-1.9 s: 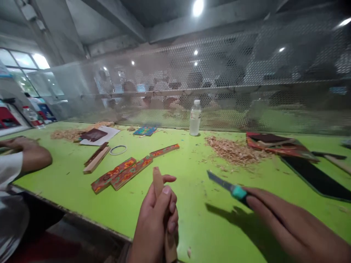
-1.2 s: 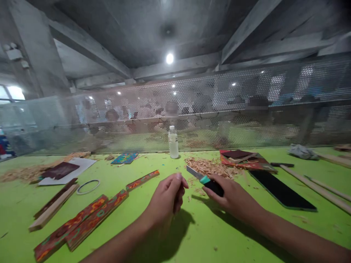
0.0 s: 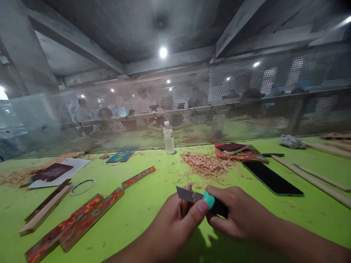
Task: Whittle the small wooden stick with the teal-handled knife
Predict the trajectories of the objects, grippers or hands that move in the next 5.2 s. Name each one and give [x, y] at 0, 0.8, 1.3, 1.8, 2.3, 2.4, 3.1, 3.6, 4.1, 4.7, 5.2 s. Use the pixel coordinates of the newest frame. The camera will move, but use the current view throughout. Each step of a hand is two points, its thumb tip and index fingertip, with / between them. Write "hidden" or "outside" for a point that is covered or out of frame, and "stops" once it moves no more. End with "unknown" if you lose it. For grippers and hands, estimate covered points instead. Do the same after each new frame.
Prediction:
teal and black handled knife: [205, 199] [205, 204] [209, 186] [205, 201] [207, 195] [208, 191] [206, 204] [205, 202] [208, 193] [207, 206] [210, 187]
left hand: [209, 202]/[201, 216] [213, 209]/[195, 223] [205, 197]/[189, 217] [214, 208]/[203, 219] [208, 200]/[192, 216] [207, 199]/[190, 215] [215, 219]/[199, 222] [214, 210]/[201, 221] [218, 217]/[193, 220] [224, 226]/[203, 225] [214, 205]/[190, 220]
right hand: [212, 214]/[215, 212] [211, 215]/[218, 214] [211, 199]/[217, 202] [212, 217]/[217, 216] [211, 205]/[213, 206] [211, 203]/[214, 205] [213, 221]/[217, 221] [212, 215]/[215, 215] [211, 206]/[214, 208] [211, 219]/[218, 219] [211, 199]/[214, 202]

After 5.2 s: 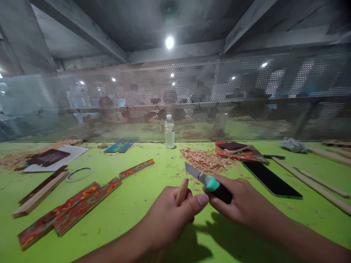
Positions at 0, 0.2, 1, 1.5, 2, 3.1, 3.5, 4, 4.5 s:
teal and black handled knife: [209, 183] [206, 196] [208, 186] [205, 198] [205, 192] [209, 187] [208, 170] [205, 191] [203, 191]
small wooden stick: [181, 197] [183, 202] [181, 196] [182, 203] [181, 198] [185, 201] [178, 225] [179, 202] [177, 200]
left hand: [214, 201]/[187, 213] [223, 214]/[195, 214] [209, 196]/[189, 211] [218, 210]/[198, 217] [214, 202]/[192, 214] [211, 197]/[200, 208] [190, 173]/[189, 190] [213, 204]/[188, 201] [209, 196]/[188, 207]
right hand: [209, 194]/[212, 197] [210, 211]/[214, 212] [210, 201]/[215, 203] [206, 212]/[213, 214] [207, 208]/[211, 209] [205, 200]/[210, 203] [206, 174]/[206, 180] [203, 203]/[208, 202] [203, 202]/[201, 189]

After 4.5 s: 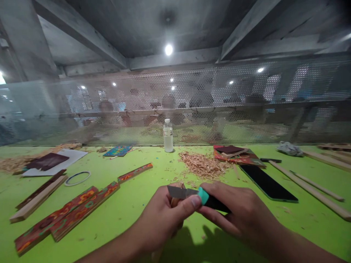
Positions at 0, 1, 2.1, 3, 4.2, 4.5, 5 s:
teal and black handled knife: [200, 195] [201, 195] [201, 193] [205, 187] [201, 198] [205, 192] [202, 196]
left hand: [204, 200]/[184, 211] [203, 200]/[186, 207] [197, 192]/[191, 198] [202, 194]/[176, 209] [214, 207]/[194, 219] [210, 200]/[191, 216] [206, 200]/[198, 205]
right hand: [200, 206]/[198, 193] [202, 207]/[198, 194] [200, 203]/[200, 197] [202, 197]/[206, 197] [206, 207]/[201, 196] [205, 203]/[203, 196] [200, 206]/[201, 203]

